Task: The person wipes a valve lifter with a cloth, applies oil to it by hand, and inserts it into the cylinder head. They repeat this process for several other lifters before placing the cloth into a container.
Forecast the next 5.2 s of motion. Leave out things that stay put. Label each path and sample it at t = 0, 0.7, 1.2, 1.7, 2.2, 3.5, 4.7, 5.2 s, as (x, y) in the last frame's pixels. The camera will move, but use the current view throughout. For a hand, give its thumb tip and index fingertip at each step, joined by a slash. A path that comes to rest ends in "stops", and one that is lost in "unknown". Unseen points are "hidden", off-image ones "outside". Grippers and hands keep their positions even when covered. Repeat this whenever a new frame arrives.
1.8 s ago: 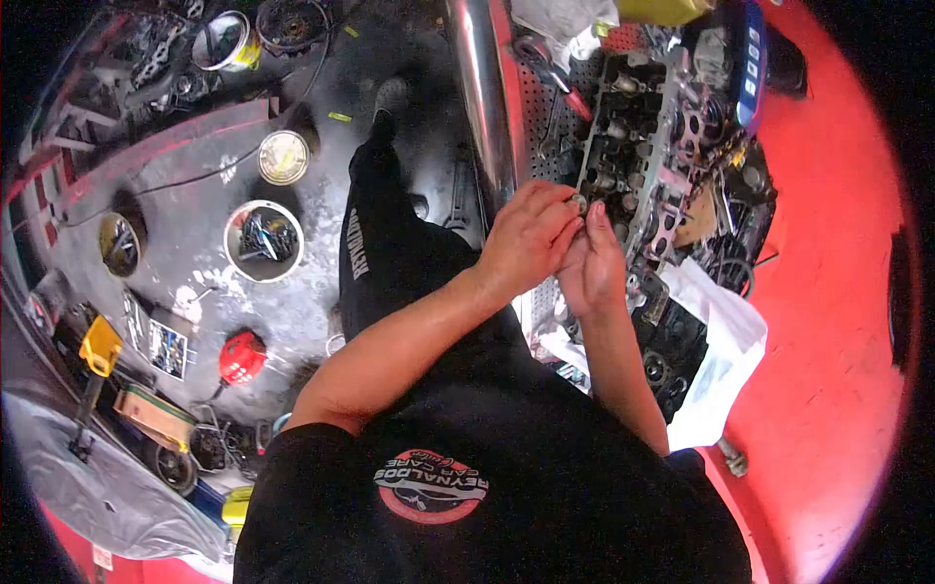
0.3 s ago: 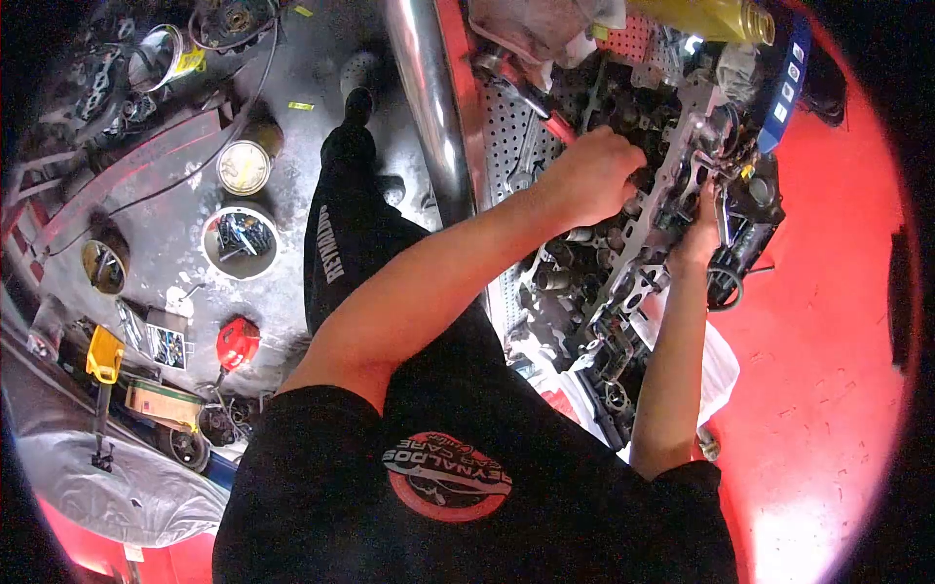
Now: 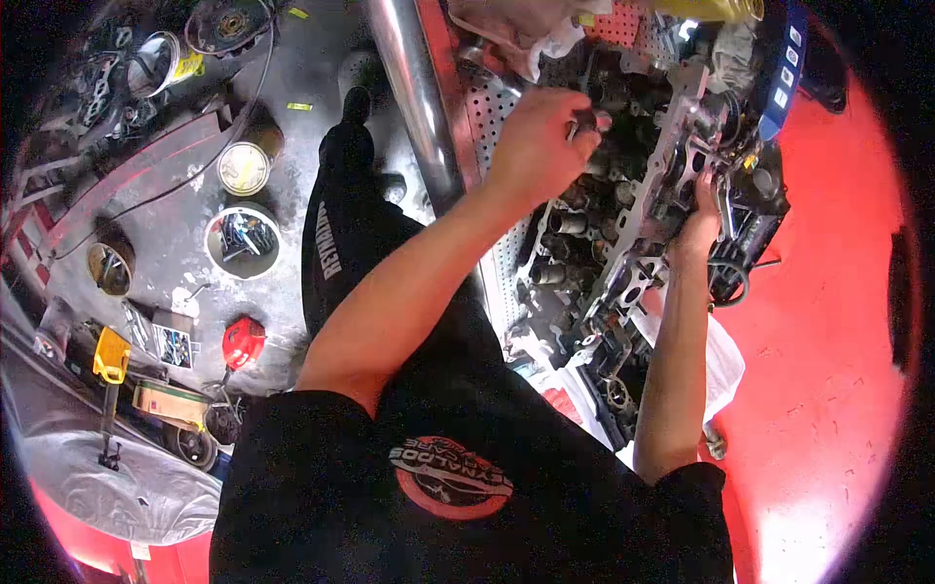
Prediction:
metal valve lifter: (583, 123) (554, 115) (535, 111) hidden hidden hidden hidden hidden
left hand: (598, 136)/(587, 104) (621, 183)/(629, 160) (623, 185)/(627, 165) (623, 182)/(625, 171) (632, 156)/(624, 145) (625, 160)/(630, 145) unknown
right hand: (705, 174)/(693, 164) (708, 173)/(695, 162) (707, 177)/(695, 162) (705, 174)/(694, 167) (708, 171)/(698, 167) (699, 179)/(682, 181) (776, 280)/(759, 267) (788, 295)/(780, 281)

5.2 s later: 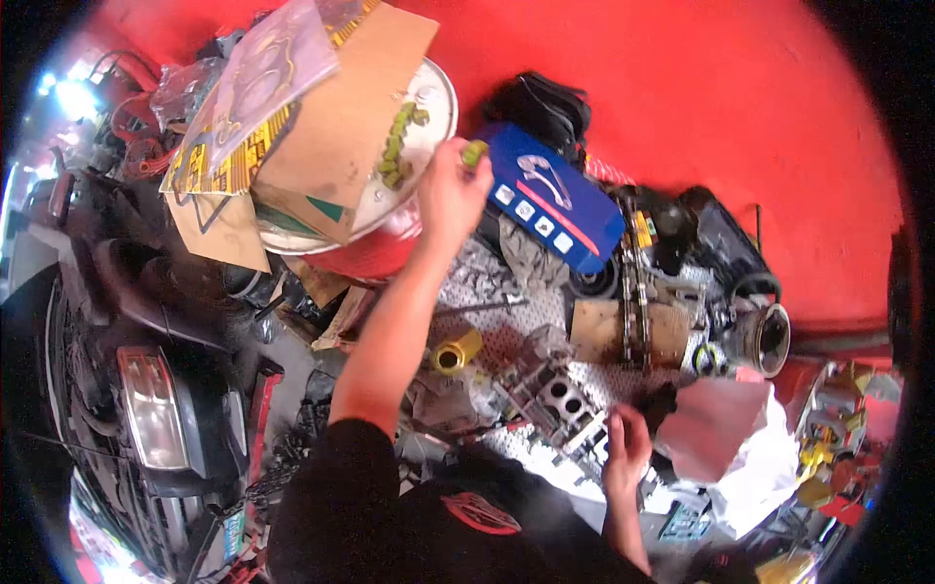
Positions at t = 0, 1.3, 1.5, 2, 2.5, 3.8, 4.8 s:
metal valve lifter: (473, 153) (487, 488) (487, 531) (468, 525) (485, 497) (490, 456) (429, 428)
yellow tape label: (473, 152) hidden hidden (473, 512) (476, 491) (407, 389) (435, 371)
left hand: (487, 163)/(465, 149) (510, 535)/(512, 531) (484, 528)/(487, 522) (459, 518)/(462, 514) (443, 513)/(440, 510) (391, 395)/(378, 385) (425, 418)/(424, 402)
right hand: (615, 421)/(615, 412) (528, 547)/(538, 533) (486, 537)/(503, 517) (475, 526)/(473, 520) (502, 486)/(493, 480) (506, 456)/(489, 447) (434, 411)/(421, 416)

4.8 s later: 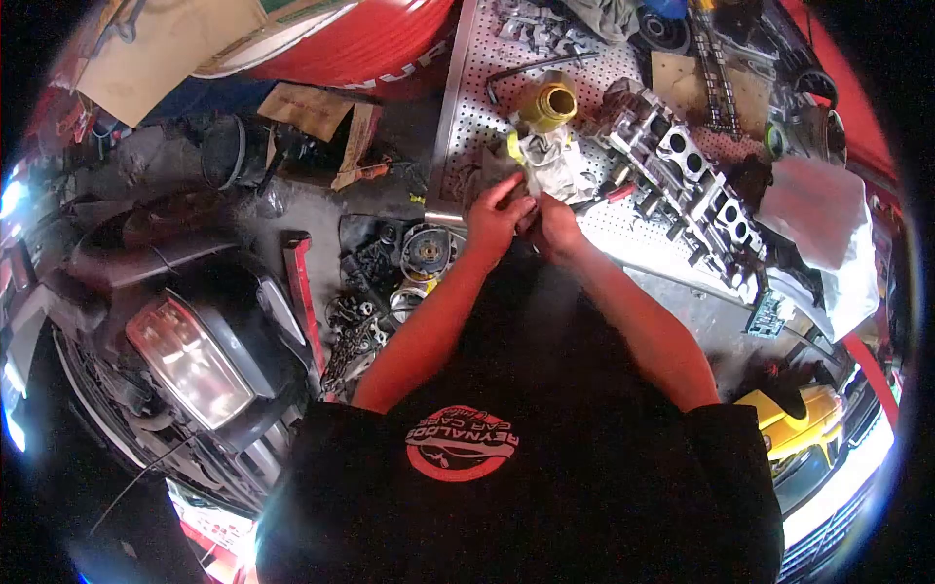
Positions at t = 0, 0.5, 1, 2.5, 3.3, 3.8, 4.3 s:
metal valve lifter: (532, 213) (535, 194) (527, 177) (636, 282) (620, 237) (609, 213) (637, 185)
left hand: (529, 199)/(520, 180) (510, 183)/(515, 183) (497, 176)/(498, 166) (639, 297)/(630, 289) (637, 198)/(632, 200) (613, 206)/(612, 209) (638, 187)/(629, 185)
right hand: (533, 190)/(518, 199) (535, 195)/(528, 196) (541, 178)/(526, 173) (643, 266)/(632, 271) (679, 115)/(674, 107) (668, 124)/(662, 110) (665, 124)/(660, 116)

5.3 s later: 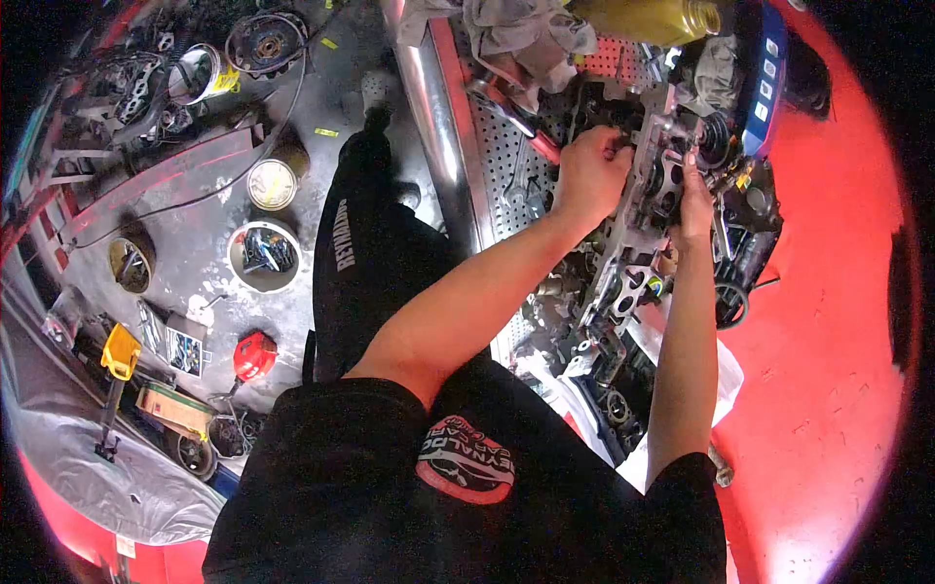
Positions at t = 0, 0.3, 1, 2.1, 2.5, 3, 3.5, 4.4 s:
left hand: (625, 154)/(618, 142) (622, 158)/(626, 148) (611, 172)/(628, 156) (609, 174)/(626, 146) (626, 185)/(637, 181) (574, 153)/(595, 144) unknown
right hand: (693, 154)/(671, 152) (692, 157)/(679, 154) (691, 156)/(669, 152) (686, 159)/(673, 158) (687, 160)/(672, 166) (681, 165)/(669, 169) (718, 236)/(712, 236) (838, 205)/(831, 179)

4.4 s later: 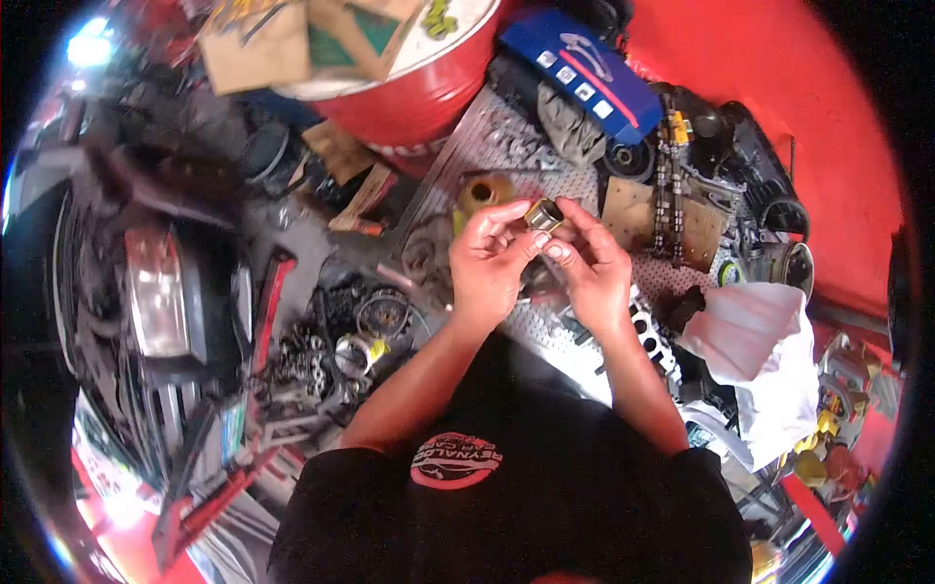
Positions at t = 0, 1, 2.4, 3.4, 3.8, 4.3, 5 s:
metal valve lifter: (544, 218) (593, 449) (581, 452) (591, 410) (598, 426) (578, 405) (527, 324)
yellow tape label: (546, 209) (595, 448) (576, 453) (588, 409) (595, 426) (578, 419) (338, 305)
left hand: (540, 239)/(526, 207) (567, 468)/(576, 459) (567, 457)/(583, 454) (579, 446)/(582, 434) (579, 448)/(587, 446) (571, 461)/(569, 456) (342, 335)/(335, 332)
right hand: (547, 248)/(559, 208) (582, 457)/(585, 438) (564, 461)/(581, 433) (609, 398)/(598, 404) (606, 397)/(596, 403) (589, 381)/(575, 388) (549, 319)/(528, 320)

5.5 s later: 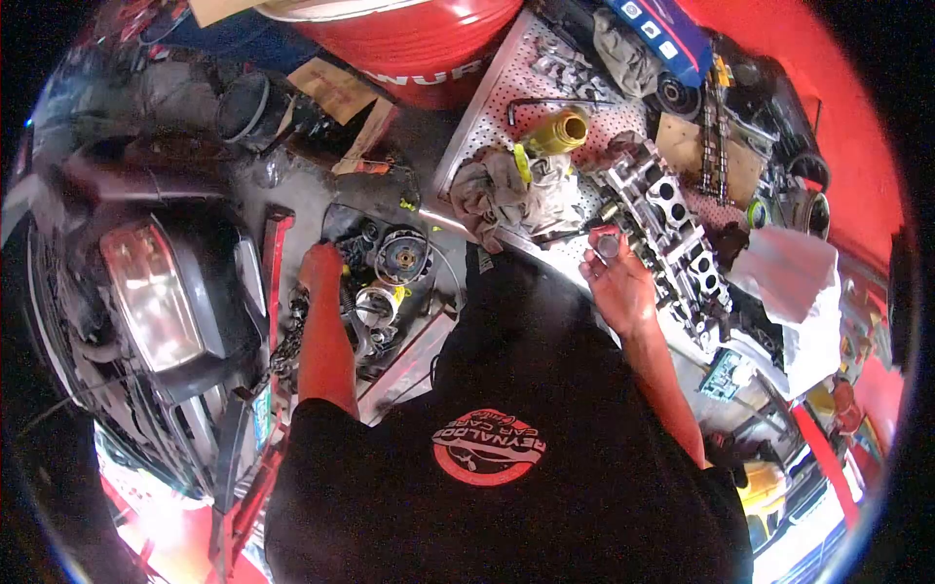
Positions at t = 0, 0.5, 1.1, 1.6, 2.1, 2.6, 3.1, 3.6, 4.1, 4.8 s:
metal valve lifter: (606, 245) (608, 239) (619, 241) (583, 221) hidden hidden hidden hidden hidden hidden
gray cloth rag: (514, 193) (514, 193) (514, 193) (524, 189) (547, 194) (555, 211) (563, 208) (561, 199) (561, 200) (523, 211)
left hand: (331, 246)/(322, 254) (431, 175)/(424, 161) (355, 179)/(339, 153) (509, 206)/(508, 190) (558, 219)/(570, 203) (569, 209)/(563, 200) (566, 209)/(572, 202) (573, 239)/(568, 237) (571, 268)/(562, 260) (509, 194)/(492, 173)
right hand: (629, 238)/(611, 236) (628, 233)/(616, 232) (639, 237)/(627, 238) (604, 210)/(584, 214) (575, 209)/(556, 201) (577, 234)/(571, 211) (575, 226)/(572, 209) (605, 214)/(590, 205) (598, 227)/(581, 227) (605, 229)/(603, 234)

